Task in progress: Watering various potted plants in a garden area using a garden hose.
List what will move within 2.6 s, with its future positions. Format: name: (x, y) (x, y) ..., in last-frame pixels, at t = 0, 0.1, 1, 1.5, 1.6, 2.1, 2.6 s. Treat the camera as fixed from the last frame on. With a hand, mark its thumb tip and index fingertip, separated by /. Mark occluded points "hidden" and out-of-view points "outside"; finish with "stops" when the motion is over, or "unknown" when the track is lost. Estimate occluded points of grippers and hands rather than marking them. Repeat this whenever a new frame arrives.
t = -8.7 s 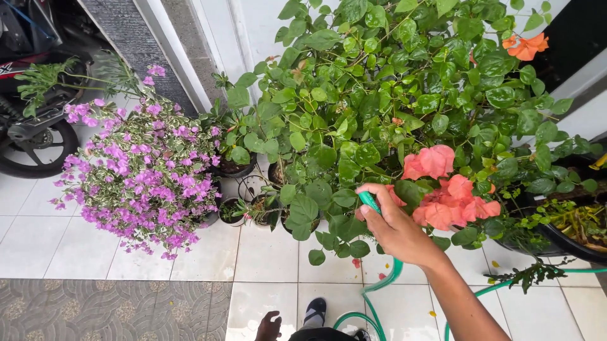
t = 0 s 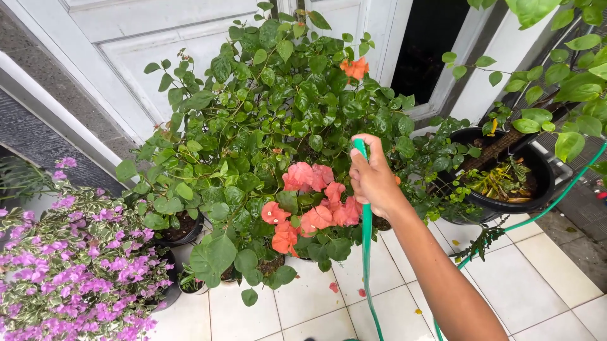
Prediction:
green garden hose: (361, 152) (362, 149) (367, 196) (355, 209) (359, 209) (364, 226) (372, 241)
right hand: (357, 154)/(351, 140) (356, 154)/(351, 141) (364, 199)/(356, 188) (353, 213)/(346, 204) (356, 213)/(349, 205) (360, 229)/(354, 222) (367, 244)/(363, 239)

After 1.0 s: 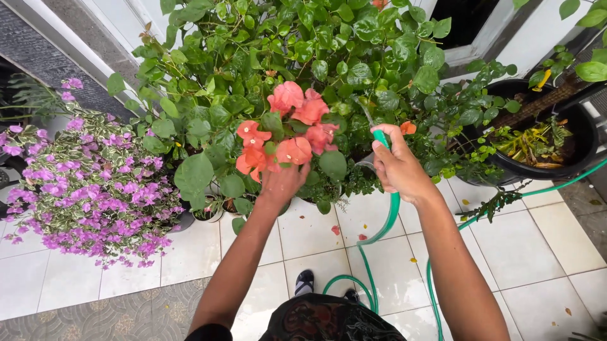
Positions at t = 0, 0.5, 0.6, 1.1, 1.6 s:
green garden hose: (381, 141) (367, 155) (371, 156) (374, 174) (380, 190)
left hand: (307, 162)/(297, 163) (288, 165)/(287, 138) (287, 168)/(283, 147) (301, 173)/(291, 160) (323, 199)/(317, 168)
right hand: (378, 144)/(371, 132) (364, 159)/(357, 149) (367, 160)/(361, 150) (369, 177)/(364, 169) (375, 193)/(371, 188)

